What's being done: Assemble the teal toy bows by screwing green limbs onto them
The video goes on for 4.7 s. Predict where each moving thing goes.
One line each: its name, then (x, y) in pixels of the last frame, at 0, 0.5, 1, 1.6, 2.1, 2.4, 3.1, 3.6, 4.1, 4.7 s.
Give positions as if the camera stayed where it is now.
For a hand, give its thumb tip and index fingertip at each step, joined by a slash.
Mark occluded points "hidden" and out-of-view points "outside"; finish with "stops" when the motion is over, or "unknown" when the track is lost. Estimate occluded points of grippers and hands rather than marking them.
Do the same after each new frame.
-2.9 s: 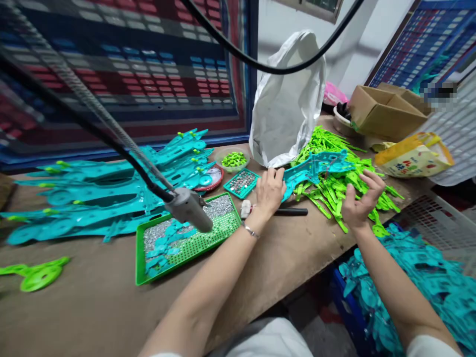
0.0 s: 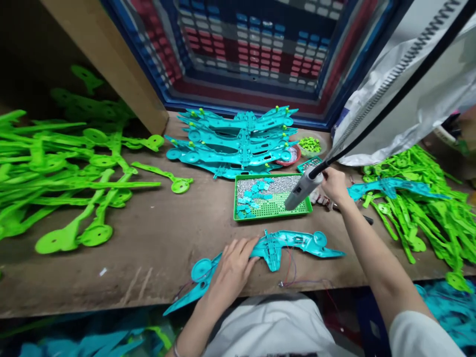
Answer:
left hand: (256, 255)/(261, 236) (257, 255)/(261, 235) (257, 256)/(263, 234) (259, 262)/(263, 241) (255, 261)/(261, 242) (255, 261)/(262, 241) (256, 263)/(261, 243) (255, 261)/(259, 241) (253, 254)/(258, 236) (279, 283)/(274, 279)

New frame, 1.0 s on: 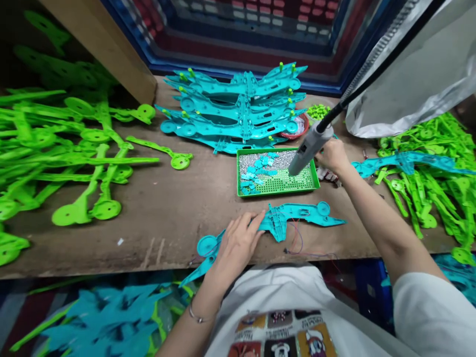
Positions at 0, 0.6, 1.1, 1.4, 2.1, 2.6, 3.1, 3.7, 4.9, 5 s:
left hand: (262, 230)/(267, 210) (264, 236)/(267, 217) (260, 235)/(265, 217) (260, 235)/(266, 217) (261, 237)/(265, 219) (260, 235)/(263, 217) (257, 229)/(262, 212) (284, 254)/(279, 251) (280, 261)/(271, 262) (251, 256)/(246, 256)
right hand: (317, 150)/(315, 149) (308, 209)/(303, 207) (325, 176)/(315, 168) unknown

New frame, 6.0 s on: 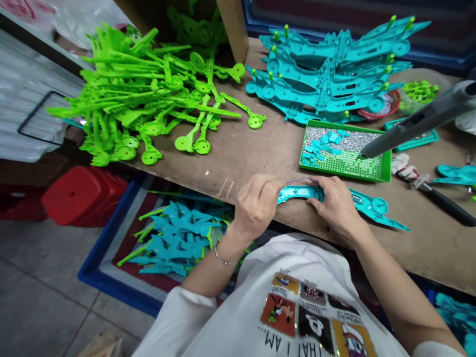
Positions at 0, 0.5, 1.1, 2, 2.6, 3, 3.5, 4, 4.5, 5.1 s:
teal toy bow body with wires: (320, 194) (325, 205) (325, 205) (321, 198) (320, 198) (321, 197) (325, 195) (325, 201) stops
left hand: (279, 189)/(283, 187) (310, 202)/(321, 197) (326, 203)/(332, 198) (305, 214)/(307, 212) (311, 212)/(310, 208) (312, 211)/(309, 204) (317, 193)/(317, 199) (323, 211)/(319, 213) (313, 193)/(313, 197) (304, 198)/(305, 198)
right hand: (312, 199)/(310, 179) (318, 196)/(316, 196) (332, 209)/(324, 192) (355, 196)/(354, 198) (346, 194)/(348, 196) (343, 189)/(341, 195) (345, 194)/(343, 199) (338, 201)/(334, 204) (340, 202)/(335, 202) (337, 199)/(332, 201)

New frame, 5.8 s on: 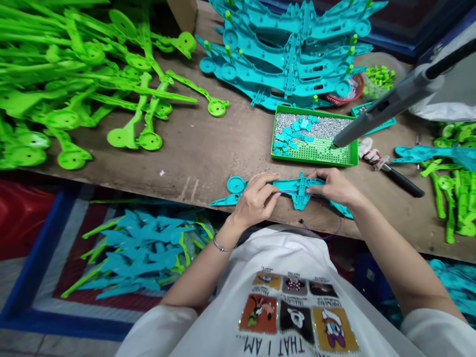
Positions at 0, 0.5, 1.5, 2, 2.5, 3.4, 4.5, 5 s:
left hand: (277, 195)/(280, 194) (278, 196)/(280, 195) (280, 193)/(283, 191) (279, 194)/(283, 191) (279, 194)/(281, 192) (208, 171)/(205, 168) (220, 182)/(220, 183) (227, 191)/(231, 186)
right hand: (306, 191)/(306, 184) (306, 191)/(310, 185) (308, 192)/(308, 184) (307, 193)/(305, 185) (307, 196)/(306, 185) (311, 191)/(305, 183) (333, 189)/(325, 187) (233, 189)/(223, 185)

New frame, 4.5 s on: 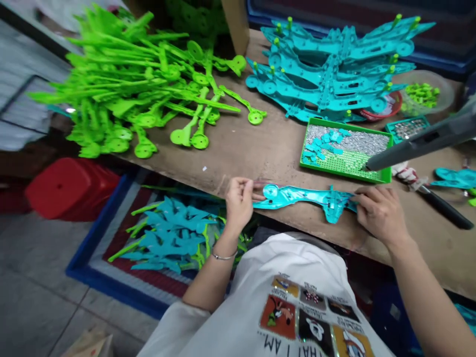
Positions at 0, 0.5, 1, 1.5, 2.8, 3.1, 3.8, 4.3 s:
teal toy bow body with wires: (334, 203) (321, 203) (329, 202) (325, 205) (326, 204) (327, 203) (343, 206) (352, 208)
green limb with round end: (192, 123) (192, 123) (192, 123) (190, 127) (196, 132) (186, 144) (270, 179) (275, 184)
left hand: (251, 181)/(251, 183) (259, 191)/(263, 187) (169, 131)/(168, 120) (192, 139)/(181, 129) (208, 128)/(203, 131) (179, 147)/(176, 148) (276, 188)/(260, 163) (279, 193)/(282, 182)
right hand: (359, 203)/(351, 200) (264, 189)/(256, 184) (291, 183)/(285, 181) (288, 189)/(283, 184) (287, 188)/(284, 185) (289, 186)/(285, 183) (308, 185)/(305, 181) (314, 187)/(311, 183)

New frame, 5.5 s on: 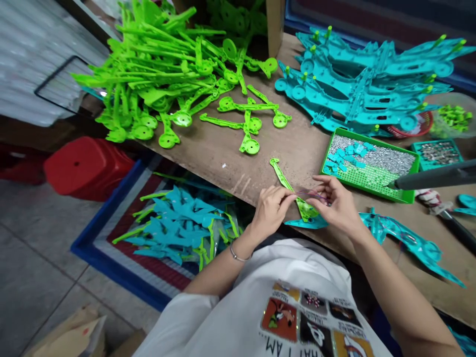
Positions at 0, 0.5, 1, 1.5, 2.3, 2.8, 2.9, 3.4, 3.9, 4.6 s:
left hand: (296, 197)/(295, 199) (291, 199)/(290, 193) (285, 194)/(280, 183) (297, 195)/(287, 188) (297, 198)/(289, 186) (297, 197)/(290, 187) (296, 198)/(289, 186) (295, 197)/(286, 184) (292, 187)/(284, 181) (289, 187)/(283, 182)
right hand: (307, 200)/(311, 180) (299, 192)/(300, 195) (297, 193)/(296, 196) (297, 196)/(296, 196) (302, 200)/(295, 197) (300, 206)/(293, 200) (299, 203)/(288, 198) (290, 185)/(289, 185) (289, 184)/(283, 184) (281, 175)/(276, 172)

